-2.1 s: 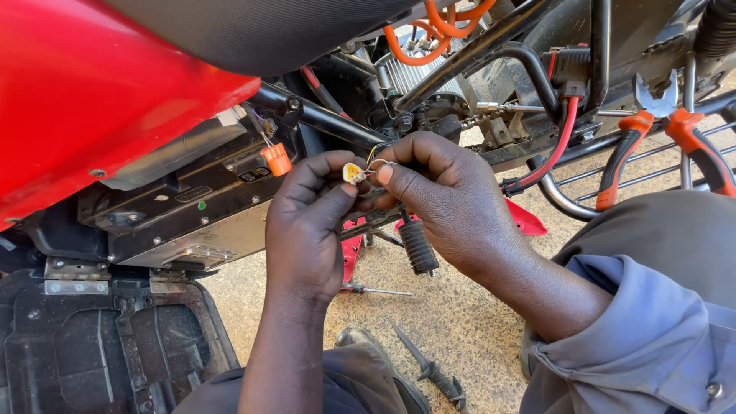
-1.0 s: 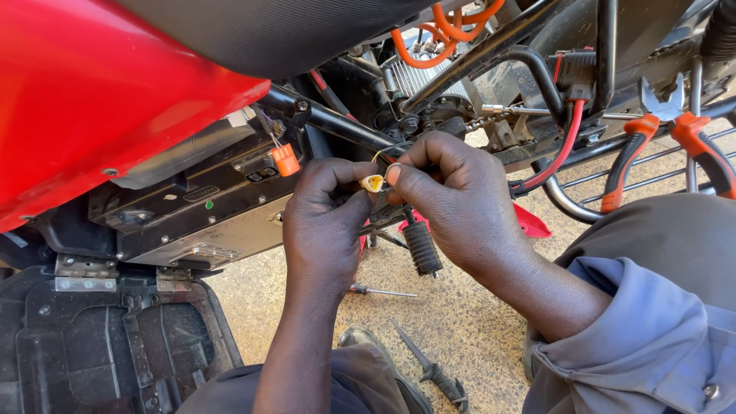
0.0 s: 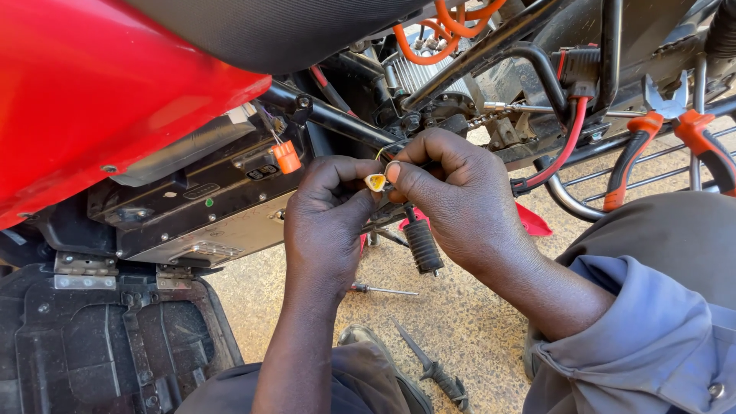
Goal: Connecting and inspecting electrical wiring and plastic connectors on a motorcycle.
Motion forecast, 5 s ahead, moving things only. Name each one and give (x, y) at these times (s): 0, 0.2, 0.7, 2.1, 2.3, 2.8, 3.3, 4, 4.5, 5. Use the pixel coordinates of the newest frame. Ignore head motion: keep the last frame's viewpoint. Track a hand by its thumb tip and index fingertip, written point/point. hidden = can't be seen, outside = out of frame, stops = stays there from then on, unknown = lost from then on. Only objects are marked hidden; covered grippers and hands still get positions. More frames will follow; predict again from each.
white plastic connector with yellow insert: (375, 182) (375, 183) (377, 186) (373, 187) (371, 187) (346, 183) (353, 195) stops
orange plastic connector: (285, 158) (285, 158) (285, 158) (285, 158) (285, 158) (285, 158) (289, 156) (295, 151) (286, 154) (301, 150)
thin bent piece of wire: (391, 164) (389, 167) (389, 172) (388, 175) (386, 177) (373, 183) (377, 192) (378, 198) stops
left hand: (385, 187)/(379, 172) (387, 189)/(380, 174) (386, 192)/(381, 175) (385, 188)/(377, 176) (386, 195)/(380, 173) (352, 200)/(354, 164) (319, 169)/(282, 135) (317, 155)/(305, 134) (305, 159)/(297, 143) (276, 147)/(265, 152)
right hand: (391, 171)/(397, 179) (385, 175)/(395, 182) (386, 179)/(396, 186) (390, 184)/(397, 192) (387, 185)/(390, 192) (382, 179)/(390, 185) (385, 190)/(381, 189) (385, 203)/(378, 194) stops

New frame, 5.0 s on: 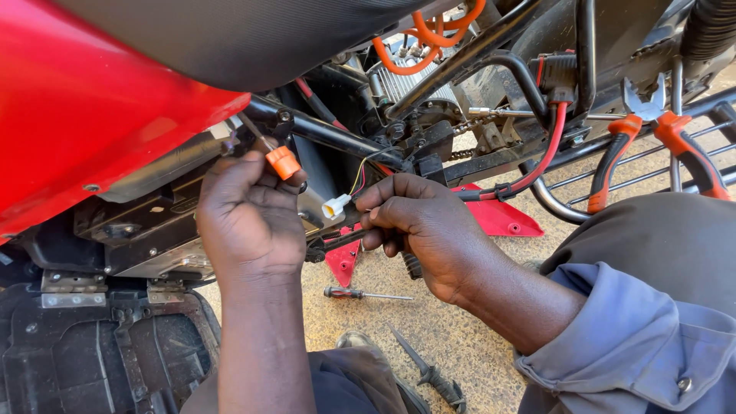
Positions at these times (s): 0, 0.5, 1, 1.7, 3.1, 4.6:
white plastic connector with yellow insert: (336, 206) (336, 206) (336, 206) (346, 199) (331, 167) (323, 153)
orange plastic connector: (283, 163) (277, 167) (281, 163) (286, 161) (293, 155) (295, 147)
thin bent piece of wire: (366, 212) (364, 210) (365, 214) (376, 195) hidden hidden
left hand: (259, 161)/(248, 166) (240, 145)/(250, 146) (252, 146)/(300, 155) (259, 148)/(306, 156) (273, 139)/(290, 129) (283, 159)/(271, 141)
right hand: (372, 216)/(365, 208) (371, 215)/(363, 206) (375, 218)/(373, 205) (366, 215)/(358, 180) (332, 182)/(340, 179) (331, 168)/(323, 158)

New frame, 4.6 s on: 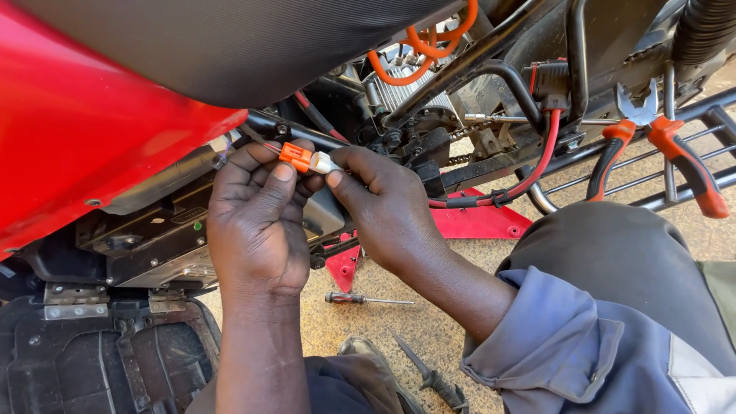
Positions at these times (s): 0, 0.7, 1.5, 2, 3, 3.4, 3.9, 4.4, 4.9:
right hand: (332, 178)/(324, 167) (322, 178)/(320, 173) (324, 172)/(310, 160) (333, 168)/(326, 169) (334, 165)/(325, 161) (330, 166)/(321, 163) (330, 177)/(316, 168) (335, 162)/(316, 152) (332, 169)/(312, 154)

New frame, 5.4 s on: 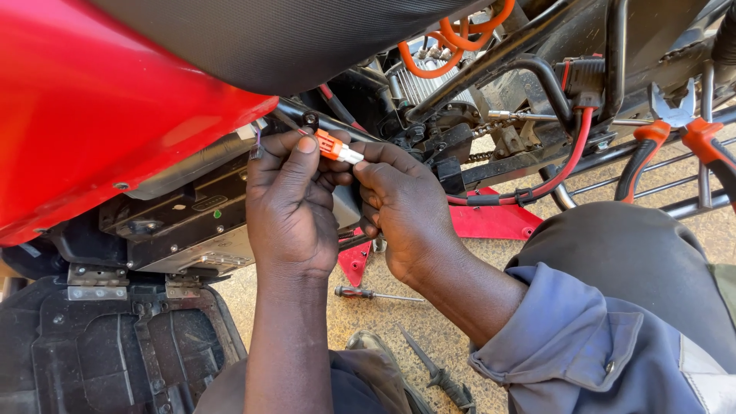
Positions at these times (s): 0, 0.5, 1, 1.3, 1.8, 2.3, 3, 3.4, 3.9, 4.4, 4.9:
white plastic connector with yellow insert: (350, 155) (365, 121) (366, 116) (363, 107) (358, 118) (356, 127) (357, 125) (354, 126) (360, 121) (356, 123) (354, 124)
orange plastic connector: (329, 145) (340, 108) (344, 103) (342, 96) (340, 103) (341, 114) stops
left hand: (311, 147)/(306, 139) (335, 150)/(314, 107) (321, 133)/(325, 100) (327, 141)/(317, 86) (342, 131)/(327, 81) (346, 138)/(332, 75) (347, 142)/(329, 82) (347, 142)/(332, 85) (355, 136)/(336, 81) (345, 134)/(334, 77) (345, 133)/(334, 83)
right hand: (359, 169)/(344, 155) (378, 133)/(366, 120) (378, 125)/(364, 119) (369, 114)/(365, 113) (364, 129)/(366, 127) (367, 130)/(356, 135) (366, 128)/(365, 140) (355, 124)/(374, 147) (366, 124)/(366, 133) (363, 129)/(357, 138) (358, 128)/(357, 138)

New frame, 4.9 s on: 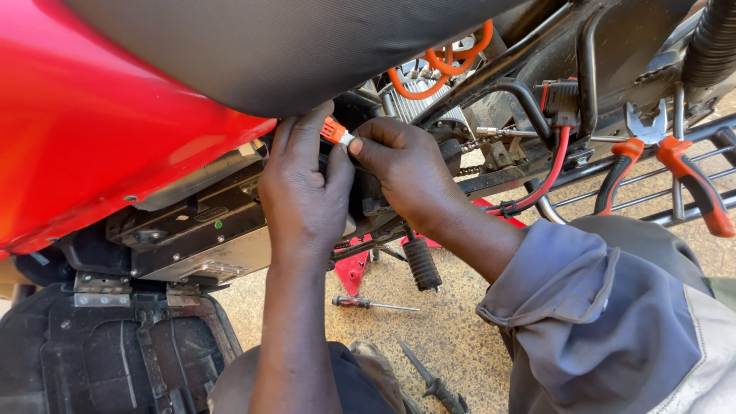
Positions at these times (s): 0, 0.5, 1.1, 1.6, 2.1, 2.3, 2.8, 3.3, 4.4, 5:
left hand: (338, 148)/(328, 103) (320, 138)/(328, 104) (323, 150)/(334, 104) (320, 135)/(334, 98) (318, 143)/(335, 109) (322, 141)/(335, 109) (325, 144)/(332, 116) (330, 144)/(321, 107) (330, 144)/(326, 110) (323, 137)/(336, 119)
right hand: (351, 143)/(350, 152) (353, 152)/(356, 166) (361, 134)/(349, 168) (351, 141)/(346, 163) (345, 140)/(338, 159) (350, 139)/(343, 152) (358, 140)/(350, 153) (335, 102)/(336, 144) (317, 116)/(335, 160) (347, 150)/(355, 164)

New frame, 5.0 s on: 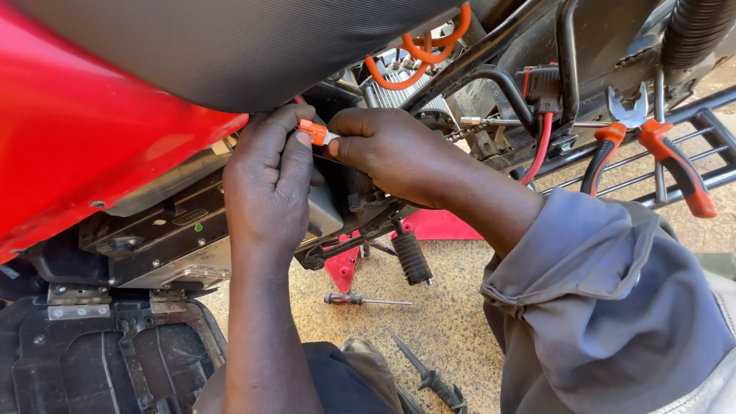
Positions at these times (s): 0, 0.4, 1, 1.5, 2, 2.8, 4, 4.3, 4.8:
white plastic connector with yellow insert: (329, 138) (328, 147) (323, 146) (337, 191) (335, 146) (339, 138) (344, 140) (355, 151) (357, 160)
orange plastic connector: (313, 132) (310, 136) (309, 137) (304, 139) (305, 137) (270, 147) (286, 145) (299, 145) (300, 146)
left hand: (299, 131)/(313, 112) (298, 138)/(321, 118) (296, 135)/(319, 118) (290, 144)/(317, 123) (291, 141)/(307, 98) (271, 164)/(276, 130) (275, 163)/(281, 127) (294, 165)/(293, 134) (295, 162)/(293, 135)
right hand: (325, 145)/(335, 158) (334, 159)/(331, 168) (322, 152)/(340, 174) (344, 200)/(367, 207) (345, 156)/(317, 146) (349, 150)/(325, 146) (358, 157)/(352, 156) (369, 165)/(346, 157) (363, 174)/(348, 163)

